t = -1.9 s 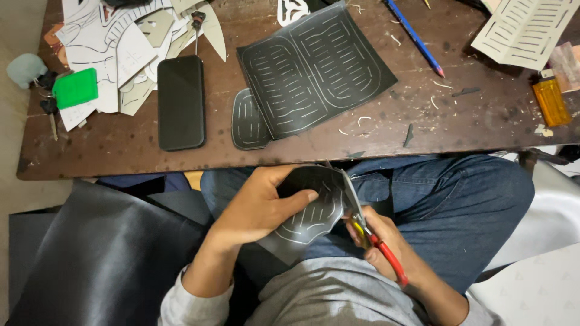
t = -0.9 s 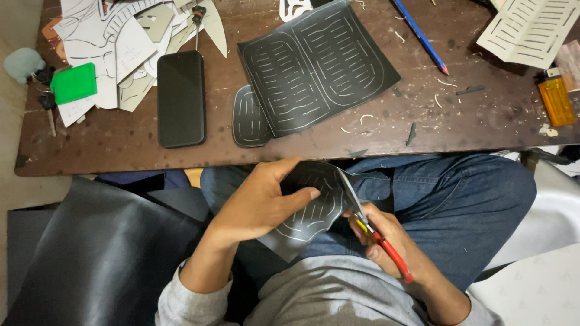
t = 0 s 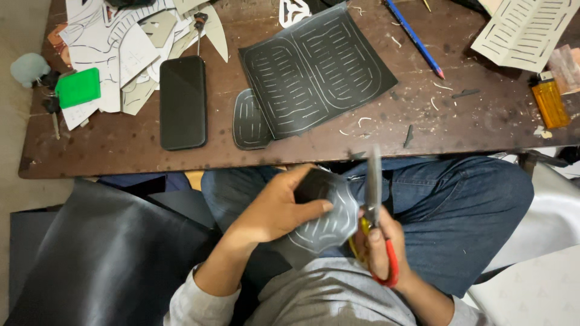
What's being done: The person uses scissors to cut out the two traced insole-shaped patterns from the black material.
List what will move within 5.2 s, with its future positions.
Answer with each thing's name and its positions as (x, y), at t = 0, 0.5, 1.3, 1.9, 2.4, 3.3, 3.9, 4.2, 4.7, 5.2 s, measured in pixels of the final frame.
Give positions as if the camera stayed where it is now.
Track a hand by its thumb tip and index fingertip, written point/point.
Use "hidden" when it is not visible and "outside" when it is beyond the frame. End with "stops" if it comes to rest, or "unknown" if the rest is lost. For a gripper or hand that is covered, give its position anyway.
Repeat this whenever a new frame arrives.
red and yellow handled scissors: (372, 217) (417, 187) (367, 205) (366, 205) (358, 216) (361, 214) (362, 213) (362, 213) (363, 214) (369, 212)
small rounded black pattern piece: (324, 213) (365, 210) (319, 174) (312, 166) (301, 157) (319, 174) (332, 180) (332, 180) (323, 183) (332, 194)
left hand: (331, 204)/(334, 185) (365, 236)/(363, 175) (323, 181)/(321, 171) (316, 174)/(318, 188) (295, 165)/(299, 163) (311, 177)/(311, 176) (321, 183)/(326, 178) (322, 184)/(323, 188) (312, 182)/(315, 165) (322, 193)/(323, 179)
right hand: (370, 231)/(353, 221) (377, 199)/(399, 179) (365, 235)/(355, 207) (365, 230)/(350, 205) (358, 237)/(345, 220) (360, 234)/(346, 219) (364, 238)/(349, 226) (365, 235)/(353, 227) (365, 237)/(348, 219) (374, 237)/(357, 224)

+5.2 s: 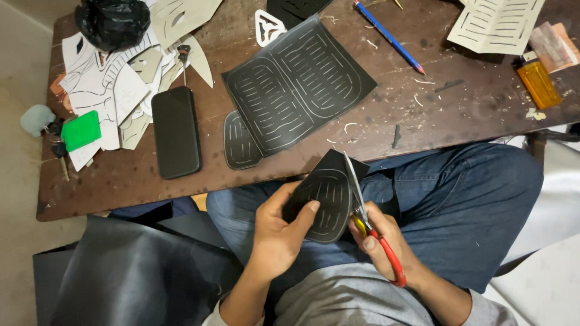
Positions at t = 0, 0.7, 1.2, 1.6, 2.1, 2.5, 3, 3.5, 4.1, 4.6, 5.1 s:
red and yellow handled scissors: (362, 216) (369, 229) (370, 227) (364, 232) (367, 222) (361, 213) (359, 211) (360, 214) (360, 212) (354, 206) (359, 196)
small rounded black pattern piece: (325, 201) (304, 203) (296, 197) (199, 125) stops
long black insole pattern piece: (269, 104) (269, 104) (269, 104) (269, 104) (280, 101) (283, 123) (281, 134) (283, 137) (299, 152) (297, 157) (308, 170)
long black insole pattern piece: (323, 72) (323, 72) (323, 72) (323, 72) (325, 74) (367, 88) (366, 99) (369, 109) (369, 116) (362, 128) (376, 134)
left hand: (314, 202)/(314, 188) (296, 197)/(295, 176) (278, 191)/(276, 172) (212, 124)/(185, 113) (258, 119)/(253, 110) (284, 155)/(283, 137) (286, 166)/(289, 151) (293, 163)/(296, 154) (302, 171)/(307, 168) (300, 178)/(301, 176) (313, 188)/(317, 188)
right hand: (368, 241)/(354, 229) (371, 245)/(355, 232) (369, 241)/(357, 232) (362, 247)/(354, 238) (364, 242)/(355, 226) (362, 246)/(346, 210) (357, 234)/(346, 212) (353, 231)/(348, 209) (354, 226)/(347, 215) (355, 230)/(341, 212) (355, 217)/(340, 198)

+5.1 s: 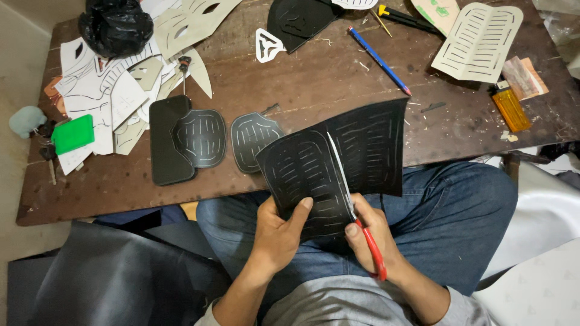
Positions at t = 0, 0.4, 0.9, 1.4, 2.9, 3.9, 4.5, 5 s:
red and yellow handled scissors: (352, 208) (350, 196) (345, 176) (342, 148) (340, 216) (341, 214) stops
long black insole pattern piece: (304, 181) (305, 185) (287, 174) (253, 154) (261, 196) (262, 189) (265, 180) (268, 173)
long black insole pattern piece: (370, 149) (383, 162) (364, 144) (324, 126) stops
left hand: (308, 199)/(311, 199) (299, 190)/(302, 201) (283, 176)/(287, 185) (249, 152)/(249, 148) (297, 188)/(314, 183) (297, 188)/(308, 186) (291, 186)/(289, 192) (291, 185)/(287, 176)
right hand: (349, 227)/(333, 210) (353, 225)/(336, 205) (348, 199)/(328, 185) (344, 167)/(333, 166) (336, 248)/(324, 215) (338, 236)/(328, 218) (342, 236)/(329, 222) (346, 240)/(328, 217)

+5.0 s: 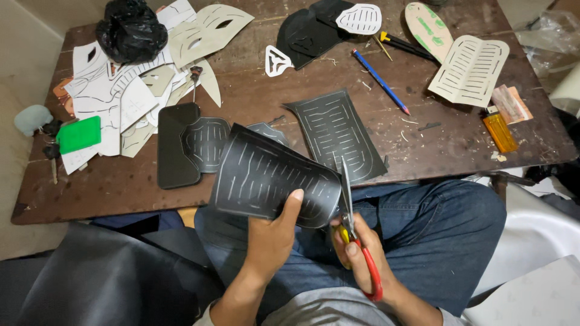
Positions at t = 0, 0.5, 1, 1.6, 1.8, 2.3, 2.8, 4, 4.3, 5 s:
red and yellow handled scissors: (349, 224) (341, 231) (343, 231) (346, 233) (344, 233) (347, 231) (354, 233) (363, 223) (358, 226) (358, 226)
long black insole pattern piece: (276, 179) (263, 164) (288, 172) (296, 179) (293, 180) (302, 191) (314, 199) (294, 200) (282, 205) (281, 207)
left hand: (298, 192)/(294, 183) (283, 181)/(283, 186) (296, 192)/(292, 206) (304, 197)/(300, 208) (301, 195)/(299, 201) (308, 206)/(305, 210) (320, 215)/(319, 215) (286, 190)/(294, 172) (277, 197)/(290, 164) (278, 196)/(290, 166)
right hand: (350, 247)/(331, 225) (342, 251)/(328, 235) (345, 260)/(329, 231) (344, 251)/(334, 241) (343, 256)/(332, 243) (348, 254)/(330, 236) (353, 248)/(335, 229) (371, 251)/(344, 218) (369, 258)/(339, 227) (365, 256)/(339, 227)

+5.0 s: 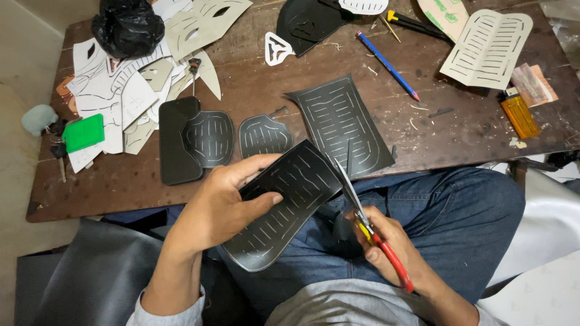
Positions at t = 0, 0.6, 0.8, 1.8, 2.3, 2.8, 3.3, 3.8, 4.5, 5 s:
red and yellow handled scissors: (364, 222) (360, 222) (359, 221) (361, 228) (359, 226) (360, 229) (371, 224) (365, 226) (380, 237) (382, 231)
long black insole pattern piece: (283, 205) (279, 204) (278, 205) (277, 209) (287, 227) (289, 228) (206, 125) (192, 125) stops
long black insole pattern piece: (341, 125) (341, 125) (341, 125) (341, 125) (341, 125) (341, 125) (341, 125) (341, 125) (351, 135) (320, 40)
left hand: (279, 194)/(291, 162) (276, 186)/(291, 167) (276, 187)/(289, 170) (277, 191)/(290, 172) (290, 209)/(309, 184) (293, 211)/(310, 187) (188, 118)/(181, 105) (263, 155)/(251, 128) (332, 132)/(372, 98) (300, 64)/(289, 54)
right hand: (371, 254)/(345, 223) (370, 255)/(341, 221) (368, 255)/(342, 222) (360, 245)/(345, 233) (371, 261)/(343, 230) (362, 248)/(348, 236) (371, 242)/(357, 228) (365, 245)/(352, 229) (374, 251)/(366, 236) (376, 250)/(368, 230)

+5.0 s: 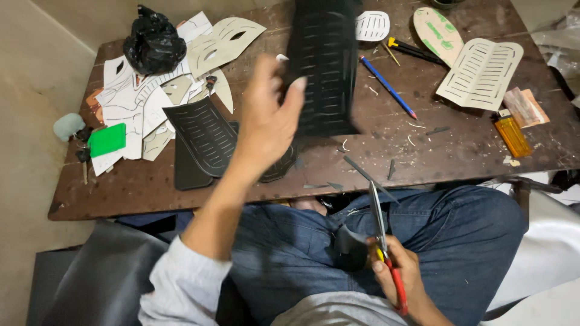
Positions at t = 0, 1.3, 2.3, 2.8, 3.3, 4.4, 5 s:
red and yellow handled scissors: (382, 245) (371, 227) (358, 236) (354, 237) (361, 232) (359, 238) (359, 240)
long black insole pattern piece: (324, 65) (304, 199) (279, 181) (285, 193) (292, 197) (310, 176) (299, 170)
left hand: (305, 85)/(296, 76) (329, 205)/(324, 194) (305, 185)/(316, 191) (311, 196)/(318, 196) (321, 201)/(329, 207) (300, 198)/(303, 200) (308, 185)/(309, 174)
right hand: (375, 262)/(369, 243) (367, 255)/(357, 239) (356, 268)/(343, 236) (351, 263)/(339, 240) (358, 252)/(346, 233) (361, 270)/(343, 229) (357, 259)/(347, 241)

